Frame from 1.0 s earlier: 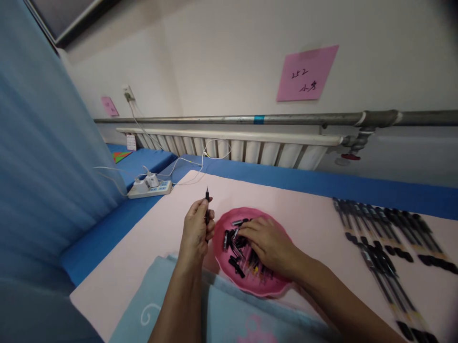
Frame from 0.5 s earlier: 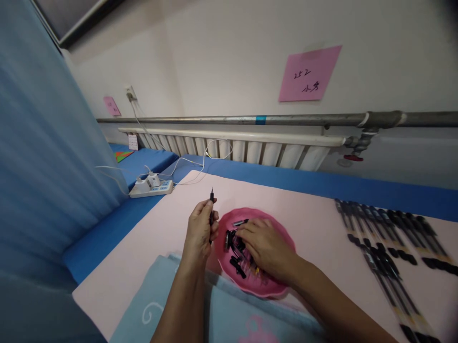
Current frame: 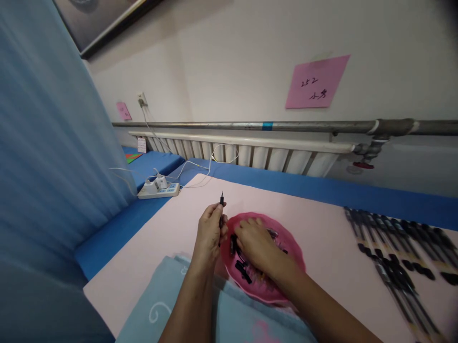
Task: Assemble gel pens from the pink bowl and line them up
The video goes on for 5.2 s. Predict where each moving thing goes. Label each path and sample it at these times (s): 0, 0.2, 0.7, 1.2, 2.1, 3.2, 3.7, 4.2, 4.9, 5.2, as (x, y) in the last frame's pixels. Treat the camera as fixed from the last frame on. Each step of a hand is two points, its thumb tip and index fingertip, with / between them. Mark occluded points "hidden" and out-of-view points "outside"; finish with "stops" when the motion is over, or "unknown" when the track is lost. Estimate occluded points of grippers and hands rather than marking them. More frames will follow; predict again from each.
black gel pen: (221, 215) (222, 216) (241, 226) (260, 239) (262, 241) (260, 237) (261, 238) (260, 238) (240, 229) (237, 228)
silver pen tip cone: hidden hidden (273, 218) (273, 221) (272, 223) (270, 215) (272, 217) (269, 218) (249, 206) (246, 204)
left hand: (224, 204)/(226, 205) (225, 204)/(226, 205) (248, 216)/(249, 221) (267, 229)/(267, 233) (267, 228)/(268, 231) (264, 223)/(262, 228) (267, 223)/(264, 230) (266, 225)/(268, 228) (247, 216)/(245, 219) (244, 215)/(242, 217)
right hand: (240, 234)/(237, 240) (239, 233)/(236, 238) (273, 215)/(269, 215) (277, 222)/(270, 216) (271, 218)/(274, 226) (273, 215)/(267, 210) (271, 216)/(266, 215) (270, 217)/(266, 218) (284, 214)/(278, 214) (287, 214)/(281, 213)

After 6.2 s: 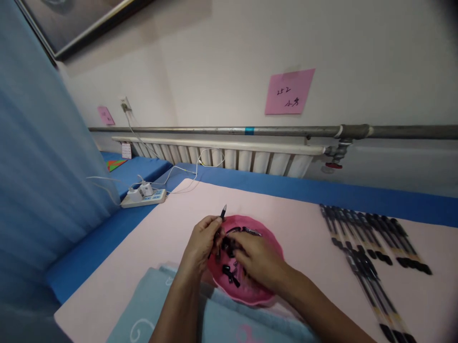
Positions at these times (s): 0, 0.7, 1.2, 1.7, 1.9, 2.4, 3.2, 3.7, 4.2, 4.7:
black gel pen: (217, 232) (240, 239) (239, 239) (449, 342) (437, 336) (405, 302) stops
silver pen tip cone: (225, 208) (250, 221) hidden hidden hidden hidden hidden hidden hidden hidden
black pen cap with clip: (229, 242) (258, 211) (243, 218) (405, 279) (397, 281) hidden hidden hidden hidden hidden
left hand: (225, 218)/(224, 224) (245, 229)/(242, 237) (240, 221)/(245, 231) (242, 227)/(246, 230) (240, 227)/(243, 231) (225, 219)/(227, 220) (215, 221)/(217, 222) (246, 256)/(248, 258) (244, 258)/(246, 261) (235, 252)/(240, 255)
right hand: (238, 249)/(228, 243) (259, 211)/(259, 204) (240, 231)/(239, 223) (412, 287)/(395, 281) (409, 292)/(392, 289) (380, 261)/(368, 264) (260, 220)/(256, 226) (265, 218)/(259, 222) (265, 233)/(259, 240) (259, 264)/(247, 262)

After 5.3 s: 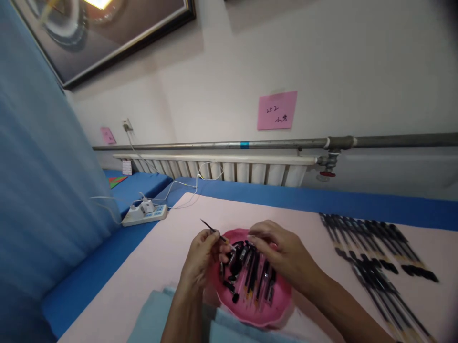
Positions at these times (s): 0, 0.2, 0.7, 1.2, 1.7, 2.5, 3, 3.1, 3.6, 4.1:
black ink refill: (216, 233) (209, 230) (211, 229) (212, 230) (224, 235) (201, 237) (199, 232) (200, 232) (205, 231) (210, 231)
clear pen barrel: (261, 243) (258, 230) (259, 231) (258, 232) (241, 244) (203, 249) (203, 242) (205, 241) (211, 237) (216, 236)
black pen end plug: hidden hidden hidden hidden hidden hidden hidden (232, 293) (230, 255) (232, 252)
left hand: (222, 231)/(219, 235) (219, 229)/(213, 228) (219, 230)/(214, 229) (220, 231)/(215, 230) (224, 230)/(226, 231) (203, 223)/(206, 226) (202, 225)/(204, 223) (201, 224)/(204, 222) (205, 224)/(204, 221) (211, 224)/(207, 223)
right hand: (254, 238)/(249, 242) (252, 231)/(252, 227) (251, 231)/(252, 227) (251, 233)/(251, 228) (240, 247)/(230, 240) (240, 292)/(234, 304) (236, 285)/(230, 294) (236, 292)/(230, 301) (234, 258)/(228, 258) (235, 254)/(230, 254)

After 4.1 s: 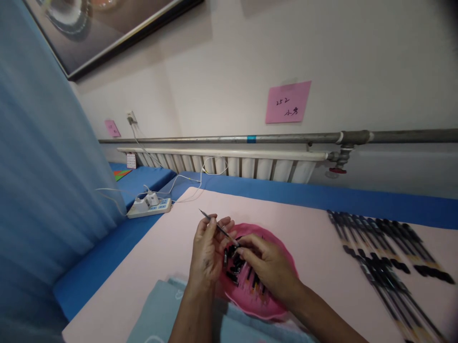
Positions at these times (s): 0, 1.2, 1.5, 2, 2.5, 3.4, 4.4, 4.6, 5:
black ink refill: (216, 225) (219, 225) (219, 225) (219, 225) (220, 225) (220, 227) (216, 229) (216, 229) (243, 242)
clear pen barrel: (222, 230) (224, 228) (224, 229) (224, 229) (224, 229) (224, 231) (217, 241) (216, 241) (240, 247)
black pen grip sleeve: hidden hidden hidden hidden hidden hidden hidden (228, 264) (264, 219)
left hand: (217, 218)/(213, 217) (227, 222)/(219, 218) (228, 222)/(219, 218) (228, 222)/(219, 219) (229, 223)/(221, 220) (228, 224)/(222, 219) (219, 219)/(221, 220) (222, 220)/(222, 220) (250, 234)/(252, 241)
right hand: (241, 248)/(236, 248) (241, 246)/(238, 246) (241, 247)/(238, 247) (243, 246)/(239, 252) (242, 245)/(239, 253) (236, 249)/(234, 260) (232, 275)/(231, 279) (235, 266)/(229, 269) (267, 216)/(267, 212)

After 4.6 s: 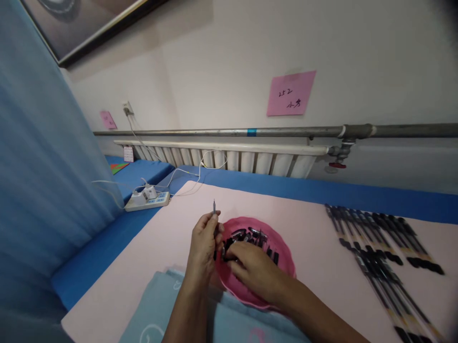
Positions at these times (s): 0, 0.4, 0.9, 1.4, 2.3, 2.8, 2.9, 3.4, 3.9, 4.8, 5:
black ink refill: (215, 222) (243, 235) hidden hidden hidden hidden hidden hidden hidden hidden hidden
clear pen barrel: (215, 233) (239, 240) (244, 241) (239, 246) (229, 244) (225, 244) (224, 243) (223, 241) (234, 244) (241, 249) (244, 249)
black pen grip sleeve: (227, 256) (263, 212) (257, 219) (253, 221) (235, 223) (231, 220) (230, 218) (228, 217) (241, 223) (251, 230) (253, 232)
left hand: (221, 213)/(222, 213) (249, 227)/(251, 233) (253, 228)/(255, 237) (247, 227)/(250, 238) (235, 216)/(244, 229) (230, 217)/(235, 222) (230, 217)/(234, 222) (229, 217)/(231, 221) (241, 222)/(239, 231) (251, 227)/(250, 235) (257, 230)/(255, 237)
right hand: (234, 258)/(228, 260) (267, 209)/(267, 205) (261, 214)/(259, 209) (254, 222)/(252, 213) (253, 222)/(252, 217) (249, 230)/(245, 229) (248, 235)/(243, 236) (235, 272)/(228, 273) (258, 217)/(257, 215) (255, 220)/(255, 213) (253, 220)/(251, 216)

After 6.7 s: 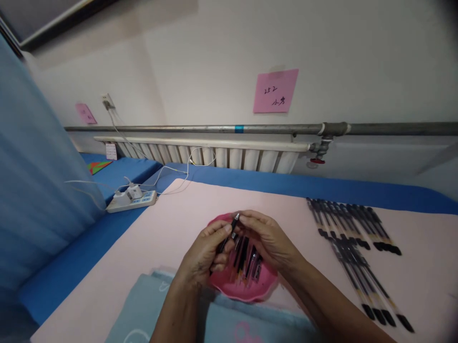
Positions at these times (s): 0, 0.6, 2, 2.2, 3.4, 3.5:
clear pen barrel: (223, 245) (230, 246) (222, 327) (220, 322) outside outside
black pen grip sleeve: (233, 226) (240, 226) (228, 292) (225, 289) (284, 315) (294, 330)
silver pen tip cone: (237, 217) hidden (229, 279) (226, 275) (291, 301) (302, 315)
black pen cap with clip: hidden hidden (254, 267) (251, 275) (328, 303) (333, 307)
left hand: (232, 224)/(231, 231) (240, 231)/(247, 226) (230, 295)/(227, 297) (224, 294)/(223, 297) (290, 332)/(279, 318) outside/(287, 335)
right hand: (239, 217)/(234, 216) (243, 217)/(248, 225) (250, 267)/(252, 277) (244, 276)/(246, 282) (339, 317)/(312, 292) (346, 321)/(317, 295)

